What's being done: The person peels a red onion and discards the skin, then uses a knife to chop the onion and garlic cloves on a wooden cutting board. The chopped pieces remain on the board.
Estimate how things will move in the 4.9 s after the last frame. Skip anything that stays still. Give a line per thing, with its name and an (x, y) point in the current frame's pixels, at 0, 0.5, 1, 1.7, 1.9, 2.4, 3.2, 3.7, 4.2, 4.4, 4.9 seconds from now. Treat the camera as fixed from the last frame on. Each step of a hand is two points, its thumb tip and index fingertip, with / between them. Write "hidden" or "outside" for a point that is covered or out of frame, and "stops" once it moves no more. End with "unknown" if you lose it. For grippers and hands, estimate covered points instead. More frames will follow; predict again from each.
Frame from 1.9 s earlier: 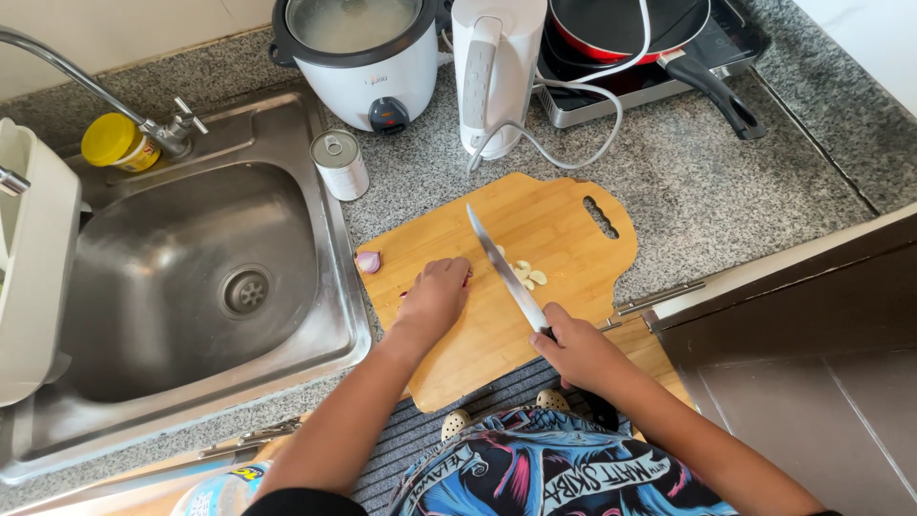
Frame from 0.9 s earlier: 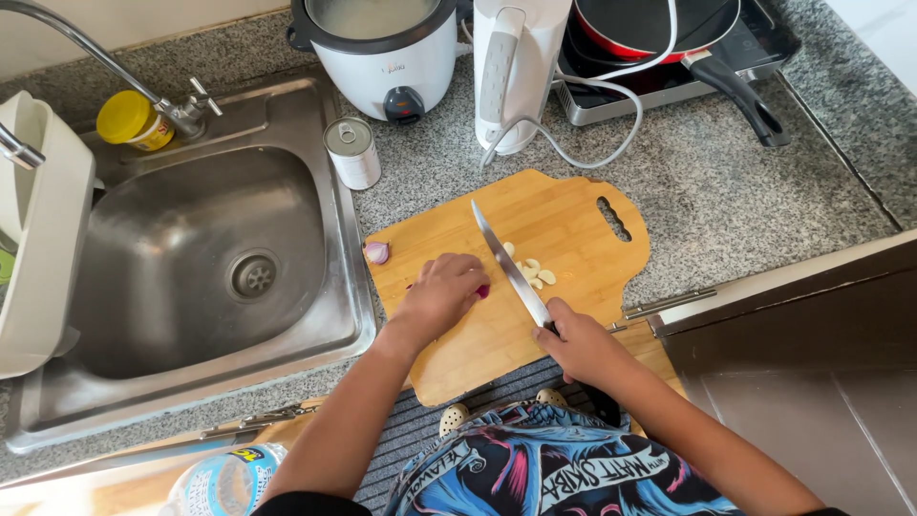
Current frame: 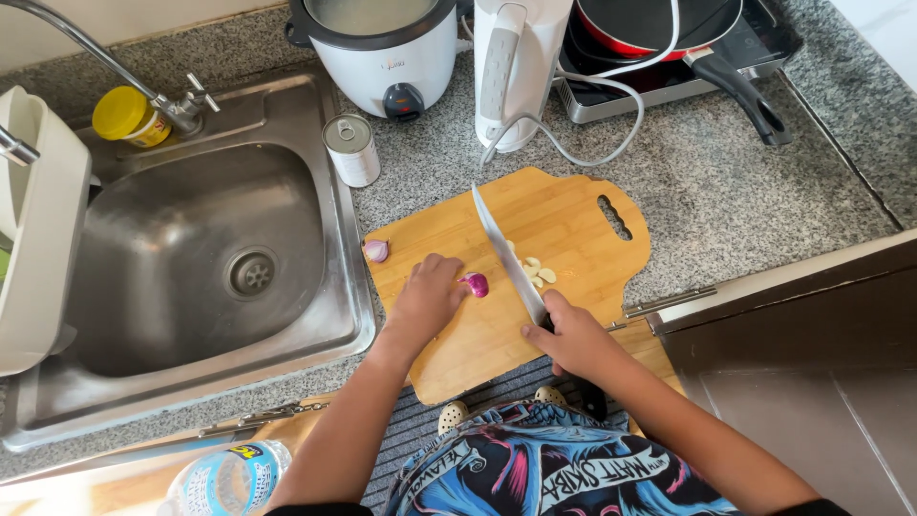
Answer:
black-handled kitchen knife: (533, 298) (496, 256) (482, 248) (513, 299) (513, 305) (515, 311) (530, 310) (516, 310) (529, 308) (528, 309) (523, 316)
left hand: (466, 293)/(460, 269) (461, 278)/(458, 276) (476, 301)/(469, 275) (485, 297)/(473, 280) (487, 297)/(476, 284) (492, 292)/(478, 283) (492, 292)/(479, 277) (492, 293)/(476, 282) stops
right hand: (523, 334)/(541, 325) (492, 297)/(507, 277) (485, 285)/(497, 266) (523, 333)/(535, 320) (523, 339)/(536, 329) (521, 332)/(532, 325) (540, 331)/(550, 328) (525, 333)/(529, 326) (552, 326)/(551, 318) (539, 331)/(546, 326) (536, 336)/(532, 331)

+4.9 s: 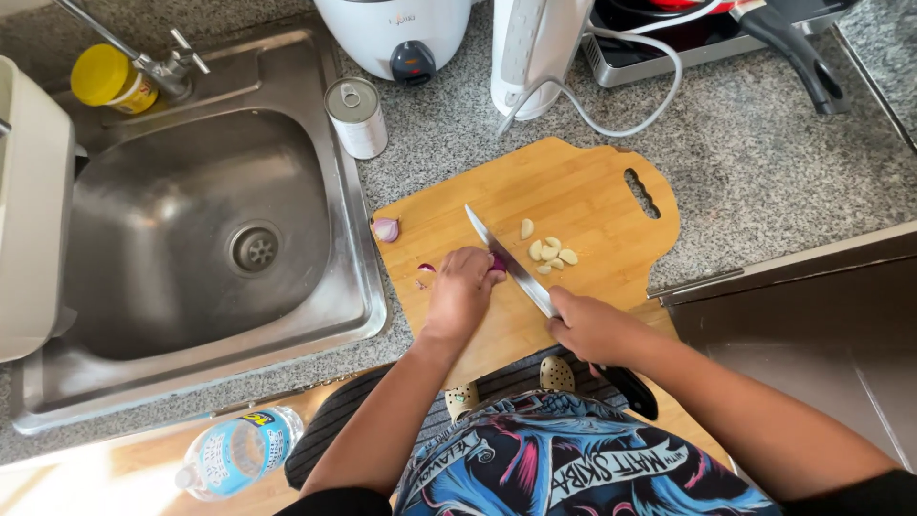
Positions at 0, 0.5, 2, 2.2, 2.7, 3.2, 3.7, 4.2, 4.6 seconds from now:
black-handled kitchen knife: (543, 301) (535, 298) (531, 290) (527, 290) (530, 292) (533, 295) (521, 292) (543, 297) (551, 289)
left hand: (512, 278)/(493, 267) (510, 275)/(494, 268) (505, 276)/(491, 269) (505, 275)/(490, 271) (505, 276)/(491, 273) (507, 278)/(489, 281) (503, 278)/(491, 280) (502, 272)/(493, 267) (484, 259)/(494, 247)
right hand: (557, 322)/(552, 316) (554, 317)/(547, 308) (547, 313)/(551, 304) (545, 314)/(548, 306) (550, 318)/(551, 308) (555, 325)/(554, 314) (541, 311)/(539, 298) (564, 321)/(563, 309) (558, 317)/(576, 315)

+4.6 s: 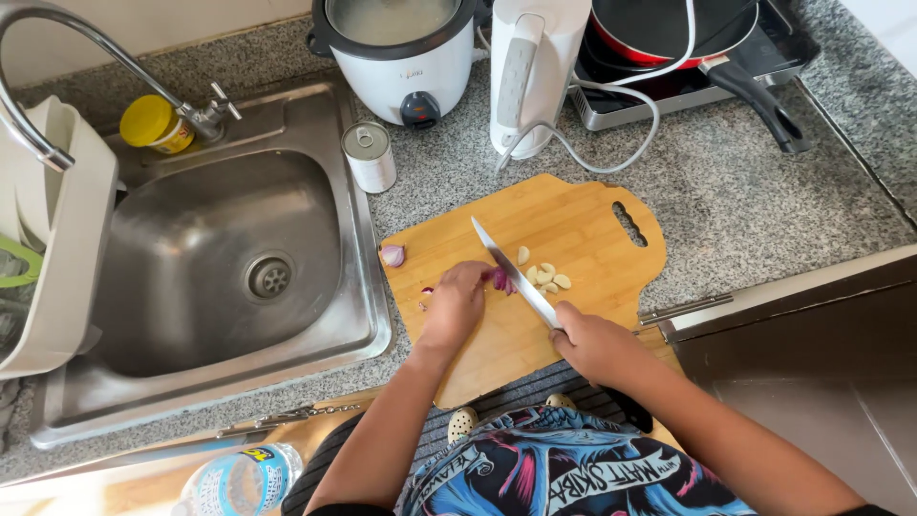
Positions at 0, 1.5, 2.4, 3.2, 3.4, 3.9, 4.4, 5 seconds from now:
black-handled kitchen knife: (546, 311) (572, 305) (648, 294) (633, 303) (630, 307) (617, 312) (590, 305) (565, 291)
red onion half: (502, 280) (510, 261) hidden (495, 264) stops
pile of peeled garlic cloves: (546, 278) (546, 278) (546, 278) (534, 297) (537, 300) (518, 318) (543, 308) (542, 298)
left hand: (483, 281)/(492, 270) (498, 270)/(495, 260) (531, 273)/(532, 245) (529, 312)/(527, 285) (531, 318)/(530, 293) (528, 340)/(515, 290) (529, 312)/(543, 283) (525, 299)/(535, 284)
right hand: (552, 337)/(569, 337) (573, 335)/(591, 327) (647, 332)/(648, 311) (642, 338)/(641, 323) (640, 340)/(637, 326) (631, 341)/(629, 328) (596, 329)/(595, 320) (556, 312)/(558, 298)

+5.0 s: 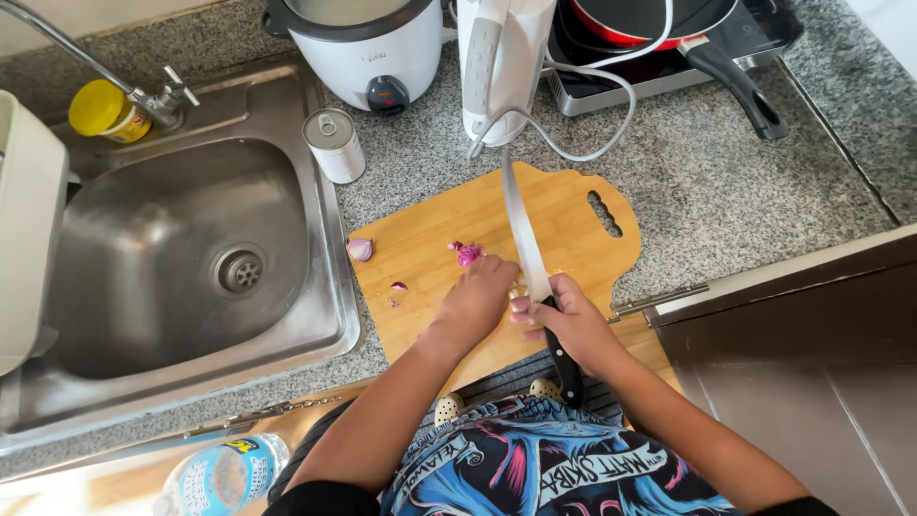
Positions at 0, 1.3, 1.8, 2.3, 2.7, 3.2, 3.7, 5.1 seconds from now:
black-handled kitchen knife: (539, 284) (515, 282) (534, 279) (512, 311) (518, 303) (517, 305) (516, 306) (504, 321)
left hand: (502, 292)/(512, 276) (452, 326)/(456, 297) (461, 326)/(464, 309) (469, 319)/(465, 297) (444, 298)/(449, 283) (471, 312)/(455, 277) (466, 306)/(465, 283) (470, 308)/(457, 305)
right hand: (530, 305)/(533, 291) (509, 302)/(512, 287) (531, 303)/(531, 290) (521, 333)/(525, 324) (523, 329)/(529, 319) (526, 330)/(531, 322) (525, 332)/(529, 327) (518, 347)/(529, 336)

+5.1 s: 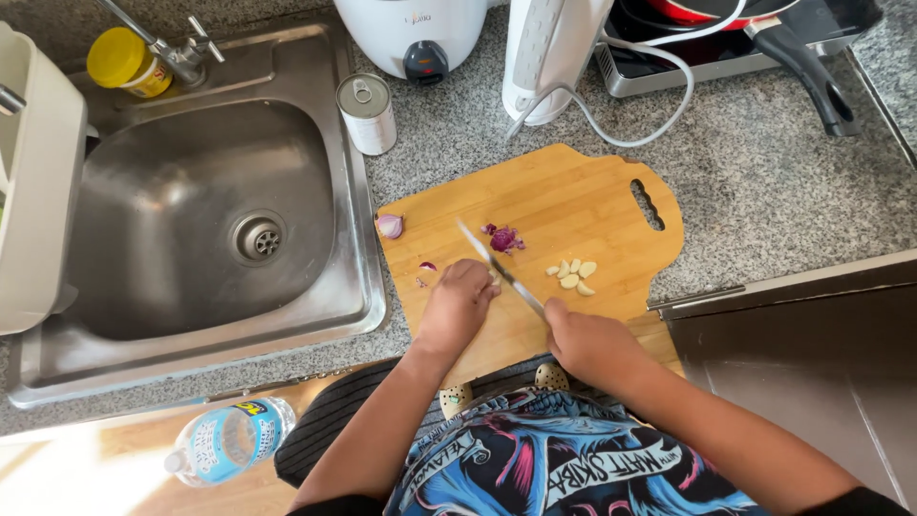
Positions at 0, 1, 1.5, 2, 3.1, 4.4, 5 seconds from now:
black-handled kitchen knife: (537, 307) (530, 303) (535, 302) (523, 298) stops
small bunch of peeled garlic: (494, 282) (496, 278) (503, 273) stops
right hand: (550, 335)/(562, 324) (546, 329)/(552, 319) (549, 330)/(557, 320) (536, 321)/(540, 310) (536, 322)/(542, 315) (533, 324)/(542, 314) (533, 330)/(541, 320)

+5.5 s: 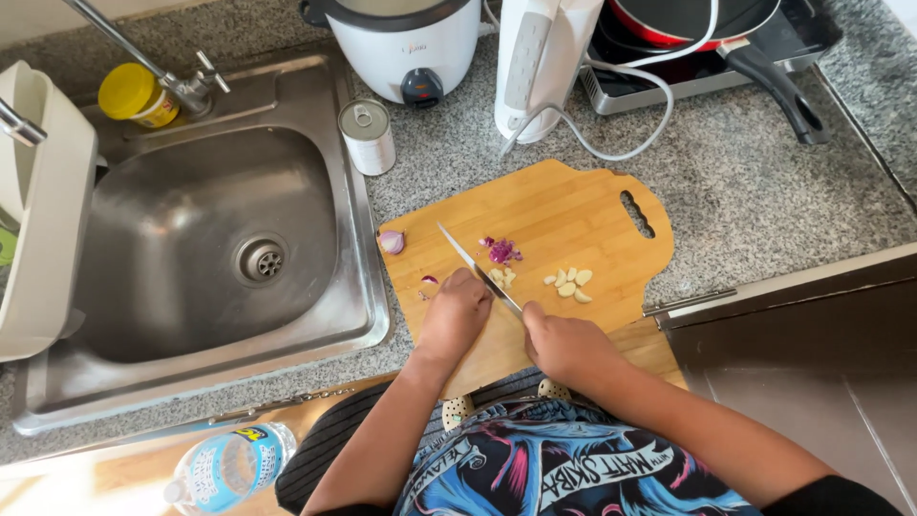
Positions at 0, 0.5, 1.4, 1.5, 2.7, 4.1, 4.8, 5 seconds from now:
black-handled kitchen knife: (517, 310) (518, 312) (517, 307) (526, 302) (590, 283) (512, 319) (520, 323) (519, 325)
left hand: (488, 299)/(485, 301) (488, 298)/(484, 303) (489, 294)/(487, 295) (488, 293)/(488, 290) (550, 285)/(562, 268) (481, 315)/(480, 314) (481, 308)/(479, 311) (479, 306)/(478, 311)
right hand: (529, 337)/(539, 327) (532, 340)/(540, 332) (533, 330)/(539, 320) (534, 326)/(544, 316) (593, 312)/(602, 313) (532, 335)/(530, 325) (534, 349)/(538, 337) (535, 350)/(538, 339)

